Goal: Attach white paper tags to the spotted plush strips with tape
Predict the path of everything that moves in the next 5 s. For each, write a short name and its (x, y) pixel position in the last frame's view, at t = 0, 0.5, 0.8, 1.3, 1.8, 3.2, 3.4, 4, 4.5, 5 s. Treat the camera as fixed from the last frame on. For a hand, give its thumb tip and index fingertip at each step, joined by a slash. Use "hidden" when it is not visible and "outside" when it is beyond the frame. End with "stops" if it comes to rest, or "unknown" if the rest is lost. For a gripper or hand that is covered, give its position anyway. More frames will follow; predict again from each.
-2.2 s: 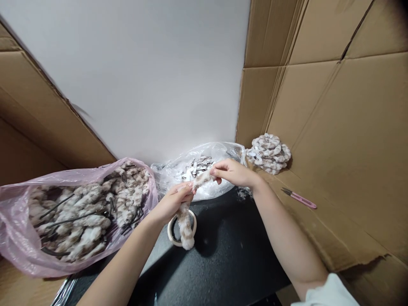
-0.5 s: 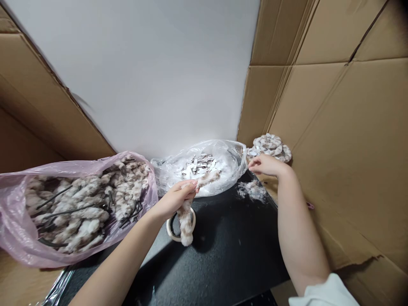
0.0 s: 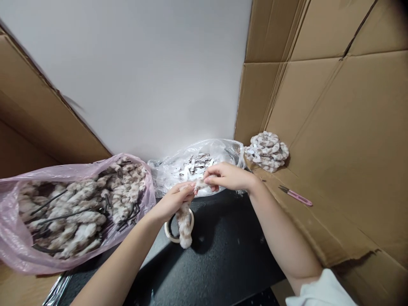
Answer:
spotted plush strip: (184, 221) (183, 220) (184, 223) (192, 218) (188, 214) (145, 200) (146, 198) (147, 194) (144, 192) (144, 192)
left hand: (197, 184)/(193, 195) (196, 183)/(192, 195) (199, 185)/(195, 197) (197, 181)/(196, 191) (191, 178)/(189, 187) (144, 164)/(147, 174) (146, 163)/(147, 172) (148, 164)/(142, 173) (145, 162)/(140, 172) (145, 162)/(140, 175)
right hand: (206, 179)/(206, 181) (238, 165)/(237, 157) (208, 181)/(208, 187) (267, 133)/(267, 125) unknown

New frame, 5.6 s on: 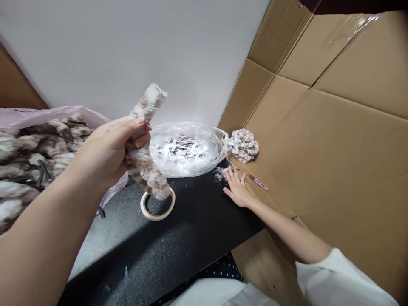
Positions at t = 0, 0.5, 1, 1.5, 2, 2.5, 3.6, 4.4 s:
spotted plush strip: (142, 162) (139, 159) (139, 158) (129, 157) (95, 145) (113, 150) (183, 203) (193, 229)
left hand: (146, 123)/(141, 135) (141, 120)/(137, 133) (143, 123)/(139, 133) (132, 115)/(129, 127) (93, 97)/(92, 107) (118, 108)/(116, 120) (196, 165)/(192, 172) (203, 186)/(201, 198)
right hand: (223, 187)/(225, 170) (223, 212)/(221, 185) (210, 201)/(208, 182) (172, 217)/(172, 189) (189, 209)/(190, 186) (189, 206)/(187, 185) (205, 177)/(196, 166) (204, 173)/(198, 175)

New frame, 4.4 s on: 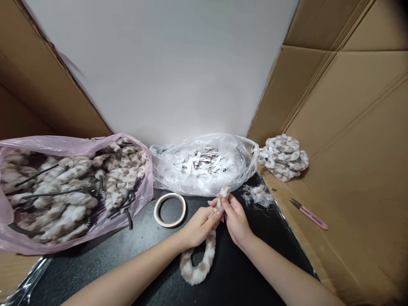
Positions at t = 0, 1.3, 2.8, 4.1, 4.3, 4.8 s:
spotted plush strip: (203, 269) (212, 267) (215, 264) (214, 268) (215, 269) (214, 271)
left hand: (221, 211)/(218, 225) (215, 204)/(212, 204) (216, 213)/(215, 192) (213, 202)/(209, 216) (217, 208)/(209, 221) (215, 217)/(210, 221)
right hand: (222, 197)/(216, 196) (215, 203)/(213, 210) (219, 205)/(221, 203) (217, 187)/(218, 193) (221, 206)/(220, 210) (216, 216)/(216, 211)

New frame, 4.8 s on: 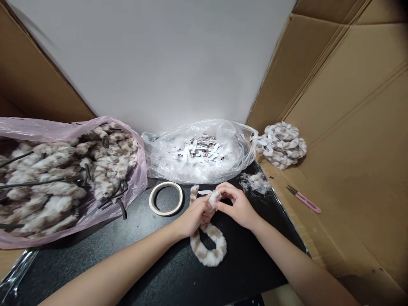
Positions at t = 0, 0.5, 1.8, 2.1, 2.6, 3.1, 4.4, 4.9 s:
spotted plush strip: (213, 257) (211, 259) (177, 254) (168, 267) (159, 244) (168, 261) (159, 228) (161, 227)
white tape roll: (166, 199) (166, 199) (166, 199) (166, 199) (165, 200) (200, 205) (210, 229) (211, 230)
left hand: (213, 206)/(208, 209) (217, 198)/(217, 208) (217, 205)/(210, 220) (208, 213)/(207, 213) (206, 247)/(209, 266) (185, 204)/(197, 216) (202, 229)/(196, 245) (203, 232)/(195, 246)
right hand: (214, 204)/(214, 199) (220, 193)/(221, 195) (215, 210)/(213, 209) (205, 225)/(202, 219) (170, 215)/(166, 212) (215, 201)/(215, 207) (217, 220)/(216, 228) (216, 228)/(215, 234)

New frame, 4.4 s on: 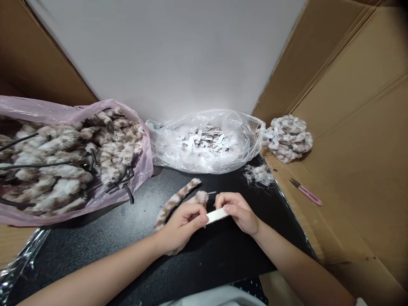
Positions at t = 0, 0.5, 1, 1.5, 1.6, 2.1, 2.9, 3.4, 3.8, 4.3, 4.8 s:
spotted plush strip: (167, 212) (168, 211) (164, 212) (164, 211) (165, 211) (165, 211) (164, 210) (164, 212) (161, 214) stops
white tape roll: (216, 215) (217, 216) (205, 204) (202, 206) (202, 206) (203, 206) (203, 205) (214, 201) (213, 206) (211, 206) (205, 206)
piece of white tape: hidden hidden hidden hidden hidden hidden hidden (232, 230) (242, 229) (245, 215) (228, 234)
left hand: (209, 215)/(202, 229) (209, 218)/(201, 230) (205, 215)/(199, 224) (209, 218)/(198, 228) (209, 217)/(198, 227) (211, 216)/(199, 226) (211, 218)/(201, 226) (214, 220)/(210, 220) (212, 223)/(211, 222) (211, 221)/(211, 221) (212, 217)/(205, 226)
right hand: (224, 206)/(222, 214) (222, 214)/(221, 220) (213, 211)/(219, 198) (210, 212)/(217, 207) (211, 212)/(219, 209) (214, 209)/(219, 205) (222, 214)/(226, 212) (241, 238)/(251, 234) (265, 236)/(272, 234) (267, 214)/(268, 213) (225, 220)/(227, 225)

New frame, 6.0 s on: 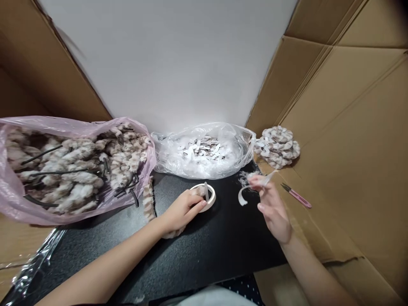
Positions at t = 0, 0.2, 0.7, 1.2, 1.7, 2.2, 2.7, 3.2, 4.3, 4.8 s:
spotted plush strip: (152, 216) (151, 215) (154, 218) (155, 219) (155, 218) (155, 219) (158, 219) (158, 219) (200, 180) (166, 193)
piece of white tape: (252, 187) (248, 165) (229, 173) (227, 176) (227, 175) (214, 214) (208, 215) (209, 213) (209, 185) (220, 194)
left hand: (207, 203)/(200, 214) (208, 203)/(204, 209) (207, 212)/(196, 220) (204, 197)/(200, 207) (206, 203)/(198, 210) (205, 198)/(197, 202) (207, 202)/(201, 205) (207, 203)/(201, 207) (209, 176)/(206, 178) (207, 193)/(214, 195)
right hand: (256, 202)/(252, 186) (230, 188)/(245, 160) (209, 202)/(226, 168) (209, 203)/(223, 170) (211, 208)/(222, 171) (218, 202)/(211, 217) (205, 209)/(206, 223) (206, 207)/(208, 220) (228, 181)/(223, 178) (203, 181)/(201, 185)

